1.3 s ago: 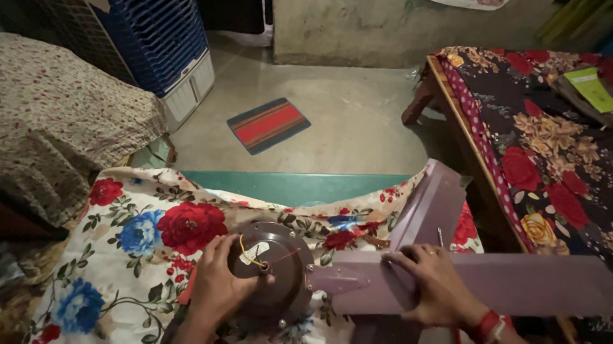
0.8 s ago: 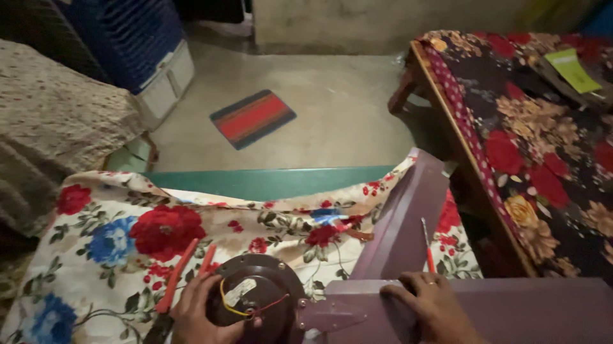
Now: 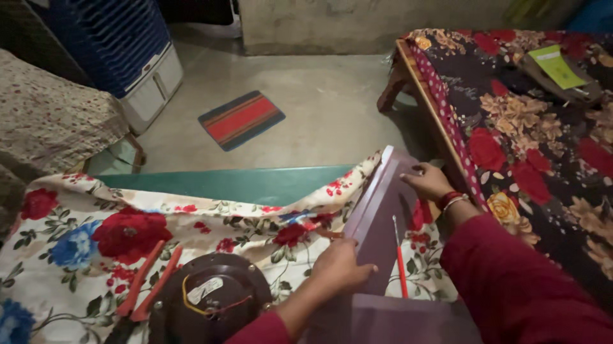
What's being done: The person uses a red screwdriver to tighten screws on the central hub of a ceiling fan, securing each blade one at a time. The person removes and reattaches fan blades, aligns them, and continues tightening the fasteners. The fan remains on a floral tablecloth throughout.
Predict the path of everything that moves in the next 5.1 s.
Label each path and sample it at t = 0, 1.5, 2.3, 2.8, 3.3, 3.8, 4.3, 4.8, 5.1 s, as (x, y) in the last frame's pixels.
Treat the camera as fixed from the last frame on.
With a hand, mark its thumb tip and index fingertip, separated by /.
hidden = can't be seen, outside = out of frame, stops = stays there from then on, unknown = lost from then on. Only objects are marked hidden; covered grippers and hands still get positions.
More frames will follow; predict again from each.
dark ceiling fan hub with attached blade: (213, 304) (213, 304) (213, 304) (213, 304) (213, 304) (213, 304) (213, 304) (213, 304) (202, 319)
loose purple fan blade: (375, 222) (429, 167) (277, 196) (249, 188) (223, 185) (230, 184) (237, 187) stops
left hand: (378, 272)/(356, 245) (178, 222)/(182, 191) (176, 164)/(175, 167) (109, 165)/(102, 165) (114, 189)/(104, 175) (103, 188)/(92, 173) (66, 276)/(53, 265) (261, 321)/(254, 305) outside/(295, 287)
right hand: (402, 177)/(414, 168) (487, 126)/(480, 134) (380, 168)/(377, 177) (341, 196)/(355, 174) (308, 204)/(296, 171) (288, 207)/(270, 175) (322, 235)/(324, 229) (425, 309)/(421, 294) outside

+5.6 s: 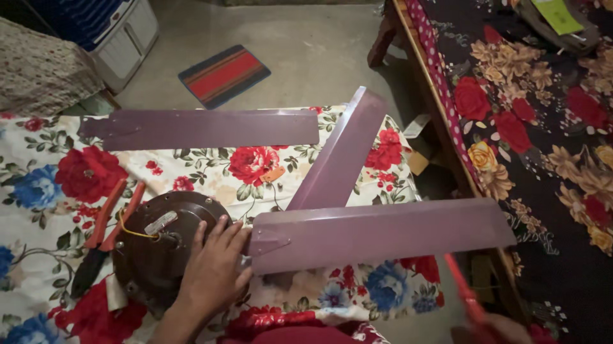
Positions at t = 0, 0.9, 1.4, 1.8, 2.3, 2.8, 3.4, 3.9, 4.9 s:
dark ceiling fan hub with attached blade: (172, 248) (175, 241) (174, 243) (192, 238) (193, 239) (195, 238) (195, 236) (185, 243) (167, 249)
long red screwdriver: (466, 296) (299, 127) (228, 143) (239, 166) (237, 168) (240, 165) (224, 172) (216, 165) (150, 200)
left hand: (248, 270)/(248, 225) (220, 241)/(220, 216) (199, 253)/(191, 243) (205, 260)/(140, 215) (210, 260)/(151, 215) (213, 258)/(153, 211) (212, 254)/(154, 208) (172, 258)/(154, 211) (213, 233)/(183, 192)
right hand: (444, 330)/(439, 315) (343, 69)/(344, 80) (202, 184)/(212, 177) (216, 193)/(223, 188) (216, 191)/(223, 187) (216, 189)/(223, 185) (201, 215)/(205, 202) (204, 209)/(205, 199) (134, 135)/(132, 125)

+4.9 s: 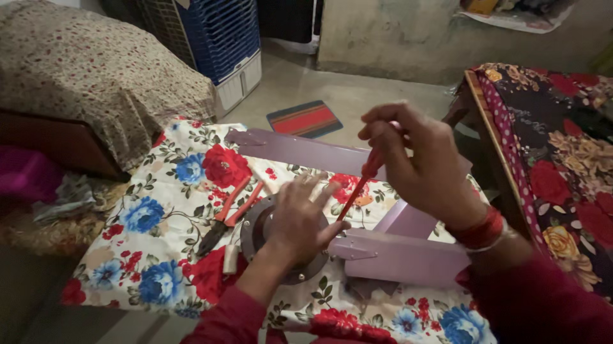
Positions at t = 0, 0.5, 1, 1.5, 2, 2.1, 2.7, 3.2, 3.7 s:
long red screwdriver: (367, 172) (373, 180) (355, 177) (354, 166) (355, 166) (357, 166) (360, 165) (364, 166) (358, 166)
left hand: (343, 226)/(327, 189) (313, 262)/(279, 205) (312, 259)/(275, 203) stops
right hand: (381, 128)/(372, 123) (398, 121)/(399, 142) (361, 118)/(378, 134) (356, 130)/(369, 104) (371, 129)/(381, 102) (383, 131)/(386, 104) (385, 130)/(399, 102) (383, 135)/(406, 95) (367, 141)/(388, 100)

